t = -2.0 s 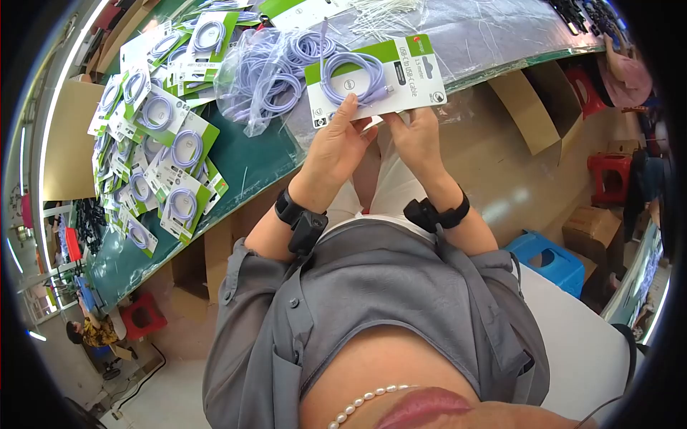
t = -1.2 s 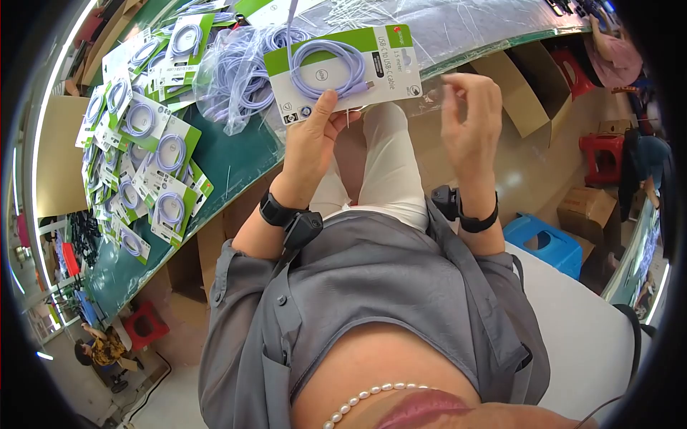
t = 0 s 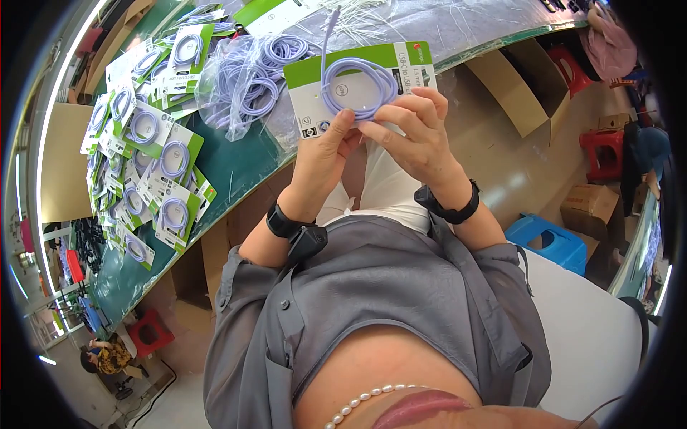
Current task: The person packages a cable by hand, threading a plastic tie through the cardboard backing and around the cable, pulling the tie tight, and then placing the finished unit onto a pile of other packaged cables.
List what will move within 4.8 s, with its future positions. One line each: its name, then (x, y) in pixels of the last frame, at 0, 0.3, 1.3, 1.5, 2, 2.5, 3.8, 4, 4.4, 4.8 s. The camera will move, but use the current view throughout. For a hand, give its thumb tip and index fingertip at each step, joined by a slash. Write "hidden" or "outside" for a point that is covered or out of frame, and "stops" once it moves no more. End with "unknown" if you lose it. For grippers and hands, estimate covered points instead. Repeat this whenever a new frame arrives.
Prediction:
green and white backing card: (361, 86) (391, 116) (397, 124) (402, 135) (413, 141) (334, 69) (343, 74) (345, 76) (351, 81) (368, 96)
coiled lavender cable: (357, 87) (413, 128) (427, 155) (435, 178) (447, 224) (356, 79) (365, 83) (365, 84) (369, 86) (386, 98)
white zip tie: (360, 131) (359, 123) (357, 96) (360, 100) (367, 108) (374, 115) (370, 98) (367, 98) (371, 96) (363, 102)
left hand: (345, 113)/(345, 96) (364, 134)/(357, 111) (366, 134)/(361, 110) (362, 137)/(366, 117) (371, 144)/(375, 126) (340, 98)/(332, 84) (358, 100)/(335, 63) (360, 103)/(342, 66) (359, 111)/(345, 92) (360, 115)/(348, 96)
right hand: (381, 132)/(368, 127) (374, 141)/(376, 130) (391, 111)/(360, 104) (397, 121)/(370, 112) (357, 149)/(352, 115) (414, 123)/(404, 115) (379, 100)/(374, 92) (380, 101)/(375, 93) (381, 103)/(374, 95) (381, 112)/(378, 102)

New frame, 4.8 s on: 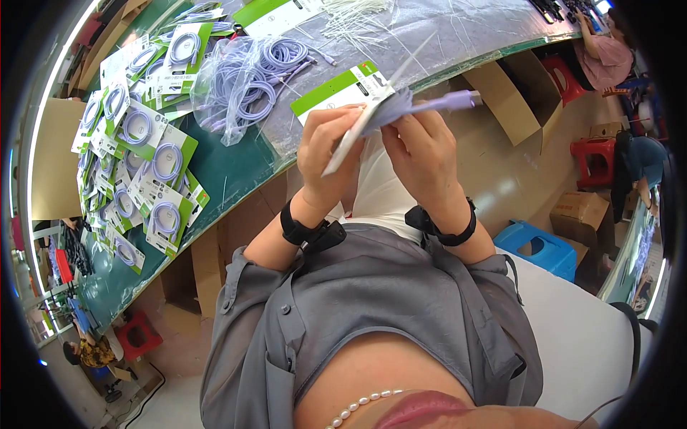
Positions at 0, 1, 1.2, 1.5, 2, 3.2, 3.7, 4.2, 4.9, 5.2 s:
green and white backing card: (372, 107) (335, 89) (353, 97) (355, 97) (358, 96) (349, 134) (367, 148) (374, 184) (346, 144) (342, 147)
coiled lavender cable: (391, 109) (351, 94) (366, 105) (361, 101) (353, 96) (345, 141) (366, 151) (375, 195) (357, 148) (353, 155)
white zip tie: (367, 113) (349, 124) (361, 132) (356, 138) (354, 124) (370, 151) hidden hidden hidden hidden
left hand: (363, 126)/(353, 106) (340, 120)/(333, 99) (345, 125)/(338, 100) unknown
right hand: (386, 124)/(384, 114) (435, 102)/(443, 91) (370, 124)/(373, 96) (355, 139)/(359, 101) (369, 117)/(368, 102) (388, 117)/(371, 129) (372, 135)/(375, 112) (374, 175)/(365, 167) (357, 178)/(350, 162) (359, 181)/(344, 153)

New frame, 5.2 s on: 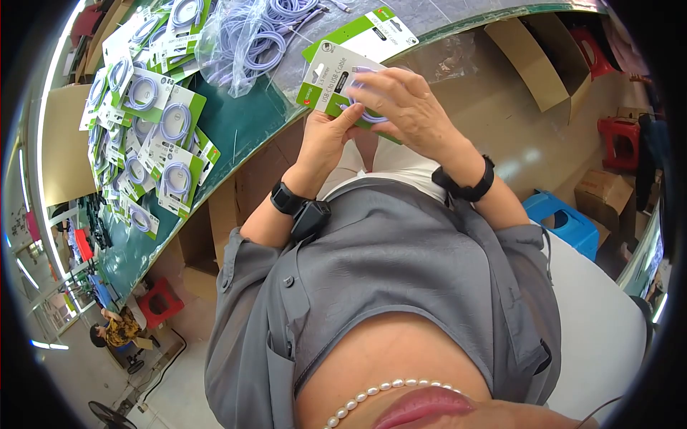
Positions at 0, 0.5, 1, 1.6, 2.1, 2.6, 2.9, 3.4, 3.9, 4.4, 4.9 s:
green and white backing card: (357, 91) (360, 103) (340, 87) (308, 113) (282, 78) (319, 41) (309, 26) (303, 29) (303, 29) (303, 29) (352, 39)
coiled lavender cable: (369, 99) (373, 107) (357, 91) (325, 112) (281, 70) (313, 34) (301, 28) hidden hidden hidden (352, 36)
white zip tie: hidden hidden hidden (313, 95) (267, 55) hidden hidden hidden hidden hidden (333, 12)
white zip tie: hidden hidden hidden hidden (312, 16) (352, 64) (334, 59) (325, 62) (327, 63) (326, 66) (354, 90)
left hand: (358, 104)/(357, 91) (361, 118)/(361, 104) (340, 112)/(340, 96) (310, 135)/(302, 117) (254, 97)/(266, 78) (284, 61)/(304, 62) (280, 57)/(299, 61) (279, 58)/(298, 62) (280, 61)/(302, 62) (281, 62)/(304, 63) (324, 69)/(345, 63)
right hand: (377, 126)/(359, 94) (379, 131)/(355, 108) (364, 113)/(336, 93) (300, 32)/(308, 27) (333, 23)/(327, 20) (377, 63)/(372, 56) (366, 62)/(358, 56) (357, 67)/(352, 61) (359, 66)/(355, 61) (358, 68)/(355, 64) (371, 72)/(366, 57)

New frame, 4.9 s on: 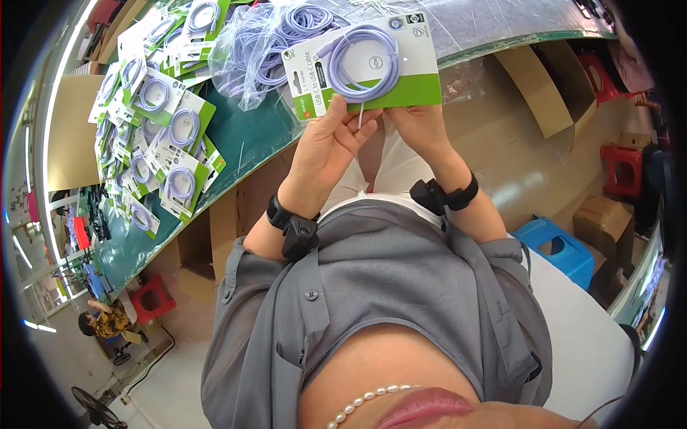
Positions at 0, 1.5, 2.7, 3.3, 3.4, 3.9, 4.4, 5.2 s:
green and white backing card: (363, 66) (349, 75) (347, 76) (377, 152) (375, 151) (366, 143) (382, 157) (371, 145)
coiled lavender cable: (363, 63) (355, 76) (360, 73) hidden hidden hidden hidden hidden
white zip tie: (347, 38) (340, 53) (348, 49) (378, 79) (385, 86) (367, 69) (396, 94) (374, 76)
white zip tie: (361, 116) (357, 121) (358, 120) hidden hidden hidden hidden (360, 100)
left hand: (333, 95)/(354, 89) (333, 104)/(341, 91) (339, 102)/(345, 90) (348, 142)/(340, 117) (348, 148)/(339, 120) (359, 149)/(343, 114) (367, 160)/(352, 124) (362, 152)/(344, 114)
right hand: (378, 99)/(375, 84) (376, 119)/(370, 108) (373, 118)/(362, 112) (375, 148)/(365, 131) (378, 148)/(373, 120) (382, 149)/(380, 117) (386, 101)/(354, 99) (374, 115)/(351, 100)

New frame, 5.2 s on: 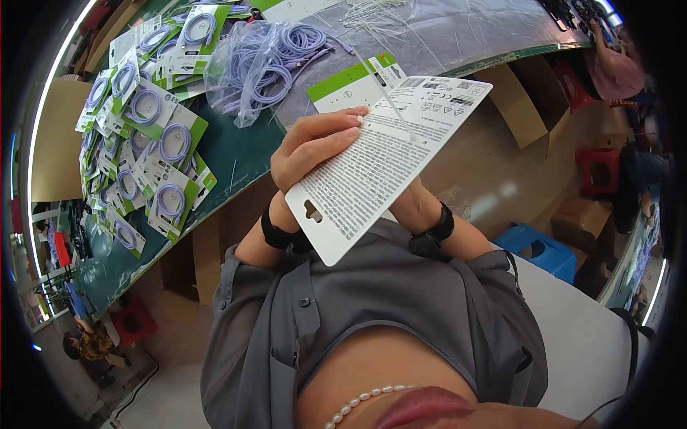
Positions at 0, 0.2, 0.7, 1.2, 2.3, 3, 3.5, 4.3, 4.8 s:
green and white backing card: (382, 161) (384, 163) (351, 115) (327, 62) (373, 159) (379, 169) (332, 84) (368, 138) (345, 114)
coiled lavender cable: hidden hidden (367, 115) (339, 66) hidden hidden (357, 80) (365, 99) (370, 110)
white zip tie: (386, 99) (399, 108) (357, 78) (314, 39) (381, 89) (396, 102) (349, 54) hidden hidden
white zip tie: (361, 120) (371, 124) (404, 121) (345, 130) hidden hidden (364, 126) (361, 133) (359, 136)
left hand: (372, 167)/(359, 133) (374, 172)/(361, 135) (352, 145)/(340, 119) (315, 102)/(328, 85) (354, 166)/(340, 129) (363, 173)/(353, 136) (342, 118)/(335, 97) (346, 138)/(338, 119) (337, 142)/(330, 120)
right hand: (374, 134)/(351, 119) (371, 146)/(353, 124) (388, 124)/(380, 105) (359, 167)/(358, 161) (368, 180)/(370, 167) (374, 176)/(371, 167) (385, 121)/(383, 112) (380, 137)/(376, 121) (391, 138)/(395, 118)

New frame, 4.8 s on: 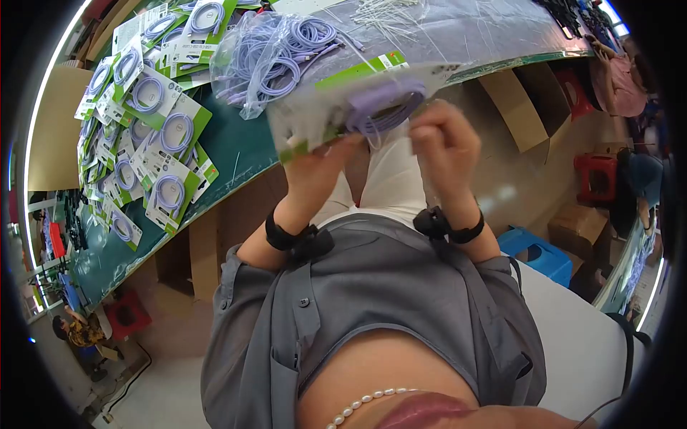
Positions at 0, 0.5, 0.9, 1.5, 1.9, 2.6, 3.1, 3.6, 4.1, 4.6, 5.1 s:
green and white backing card: (360, 109) (381, 105) (379, 111) (367, 103) (354, 113) (345, 120) (352, 141) (366, 159) (356, 193) (371, 108) (343, 116)
coiled lavender cable: (384, 107) (385, 105) (381, 108) (385, 105) (376, 116) (366, 127) (373, 150) (389, 169) (368, 197) (386, 123) (357, 130)
white zip tie: hidden (379, 73) (373, 82) (389, 80) (377, 93) (367, 103) (379, 128) (394, 149) (386, 136) (377, 123) (369, 111)
white zip tie: (372, 133) (369, 143) (373, 133) (376, 128) (367, 138) hidden hidden (371, 184) (367, 157) (362, 131) (334, 141)
left hand: (350, 137)/(343, 114) (352, 129)/(365, 116) (352, 130)/(364, 117) (358, 126)/(358, 105) (329, 123)/(347, 110) (358, 143)/(355, 129) (362, 165)/(361, 146) (379, 202)/(379, 184) (362, 182)/(359, 161) (355, 160)/(328, 136) (361, 152)/(352, 125)
right hand: (405, 136)/(409, 116) (384, 129)/(389, 88) (367, 129)/(367, 93) (426, 102)/(440, 62) (404, 113)/(402, 79) (392, 127)/(395, 96) (393, 156)/(404, 131) (410, 168)/(416, 143) (398, 196)/(394, 178) (406, 134)/(420, 107) (379, 143)/(387, 113)

